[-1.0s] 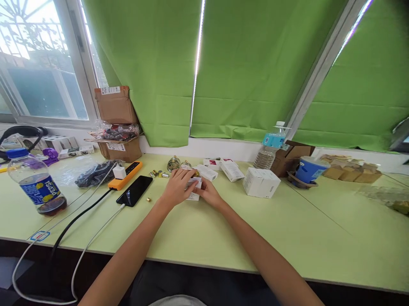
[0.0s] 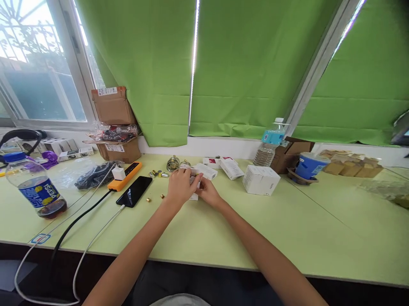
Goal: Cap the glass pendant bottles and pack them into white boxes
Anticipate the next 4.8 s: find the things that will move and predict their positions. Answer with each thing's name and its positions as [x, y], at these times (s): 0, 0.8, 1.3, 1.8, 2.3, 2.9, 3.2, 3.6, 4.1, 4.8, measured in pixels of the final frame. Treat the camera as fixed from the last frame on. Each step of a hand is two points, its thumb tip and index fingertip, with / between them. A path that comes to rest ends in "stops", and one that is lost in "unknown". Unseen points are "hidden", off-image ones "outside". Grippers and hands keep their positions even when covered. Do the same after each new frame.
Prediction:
white printed carton: [194, 189] [190, 190] [189, 188] [191, 181] [190, 180] [187, 185] [188, 187] [187, 190] [190, 181] [190, 183]
left hand: [200, 175]/[191, 176] [200, 176]/[193, 177] [191, 170]/[189, 172] [192, 189]/[195, 182] [192, 190]/[195, 183] [190, 191]/[185, 167] unknown
right hand: [190, 188]/[192, 185] [189, 189]/[189, 183] [187, 191]/[187, 182] [189, 191]/[187, 181] [189, 191]/[187, 179] [187, 194]/[186, 184] [188, 195]/[186, 184] [187, 196]/[185, 184] [191, 189]/[196, 176] [198, 177]/[199, 172]

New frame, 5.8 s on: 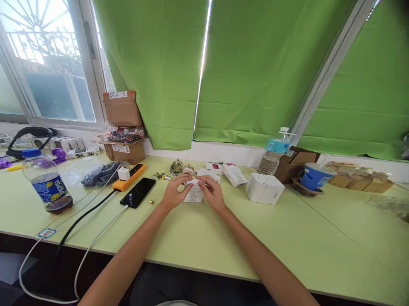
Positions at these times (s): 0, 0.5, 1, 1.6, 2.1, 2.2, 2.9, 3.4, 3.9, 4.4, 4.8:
white printed carton: [194, 191] [194, 191] [198, 190] [241, 189] [247, 187] stops
white carton with picture: [210, 174] [210, 174] [210, 174] [210, 174] [210, 174] [210, 174] [206, 182] [194, 180] [197, 184] [212, 179] [213, 179]
left hand: [192, 186]/[195, 181] [192, 185]/[194, 183] [192, 186]/[196, 179] [190, 189]/[194, 187] [189, 190]/[194, 189] [189, 190]/[193, 189] [189, 190]/[194, 187] [193, 187]/[182, 170] [193, 194]/[191, 180] [175, 181]/[178, 179] [165, 185]/[172, 176]
right hand: [200, 184]/[196, 179] [199, 186]/[195, 180] [199, 185]/[198, 178] [242, 177]/[244, 175] [240, 178]/[239, 173] [224, 180]/[223, 173] [209, 187]/[214, 182] [204, 184]/[198, 181] [201, 198]/[198, 178] [210, 193]/[212, 181] [211, 192]/[215, 177]

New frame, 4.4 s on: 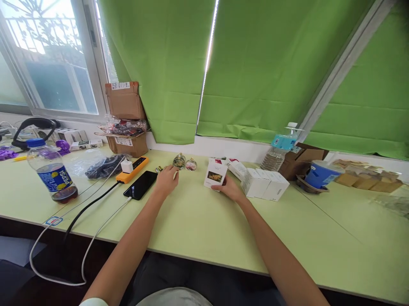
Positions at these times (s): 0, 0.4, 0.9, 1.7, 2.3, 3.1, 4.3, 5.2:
round glass pendant bottle: [179, 163] [179, 163] [179, 163] [178, 162] [178, 164] [193, 184] [192, 187] [191, 188]
small gold spray pump: hidden hidden hidden hidden [153, 196] [186, 167] [192, 174] [192, 177]
left hand: [178, 175]/[180, 173] [168, 179]/[174, 170] [174, 174]/[175, 166] [161, 197]/[159, 190] [149, 199]/[158, 197] [191, 163]/[189, 167] [195, 175]/[197, 174] [194, 176]/[195, 175]
right hand: [213, 188]/[215, 176] [214, 187]/[219, 172] [213, 177]/[212, 169] [177, 165]/[180, 156] [176, 168]/[181, 163] [192, 189]/[194, 180] [193, 190]/[193, 183] [194, 188]/[190, 185]

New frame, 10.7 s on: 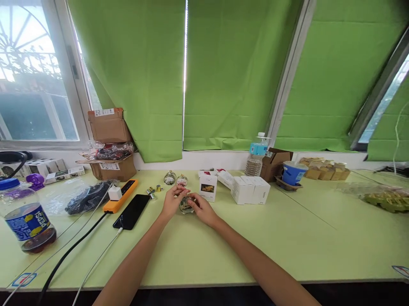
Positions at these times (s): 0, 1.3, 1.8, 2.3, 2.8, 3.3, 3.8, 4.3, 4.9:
left hand: [189, 192]/[186, 191] [187, 191]/[187, 191] [187, 192]/[185, 195] [187, 192]/[186, 194] [188, 192]/[185, 194] [187, 192]/[184, 195] [178, 185]/[179, 189] [165, 191]/[167, 184] [159, 192]/[163, 190]

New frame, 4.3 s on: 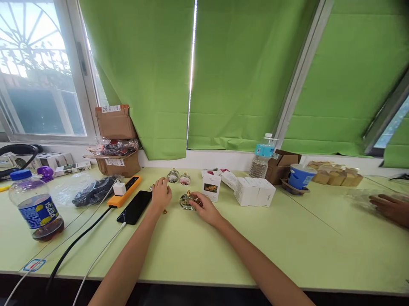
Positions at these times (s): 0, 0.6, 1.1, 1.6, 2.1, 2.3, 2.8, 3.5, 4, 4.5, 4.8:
gold bottle cap: hidden hidden [169, 181] [182, 180] [188, 185] [188, 187] [189, 190] [191, 191] stops
left hand: [168, 189]/[170, 183] [162, 190]/[166, 188] [172, 181]/[172, 183] [186, 178]/[183, 176] [189, 186]/[189, 182] [189, 187]/[189, 183] [191, 192]/[189, 190] [193, 192]/[189, 195] [195, 204]/[194, 193] [196, 207]/[193, 199] [196, 206]/[192, 200]
right hand: [191, 203]/[189, 197] [191, 203]/[190, 197] [191, 204]/[190, 197] [191, 203]/[189, 197] [191, 203]/[190, 198] [191, 203]/[190, 198] [191, 204]/[189, 198] [191, 203]/[189, 197] [200, 197]/[196, 190] [202, 184]/[210, 175] [206, 190]/[212, 179]

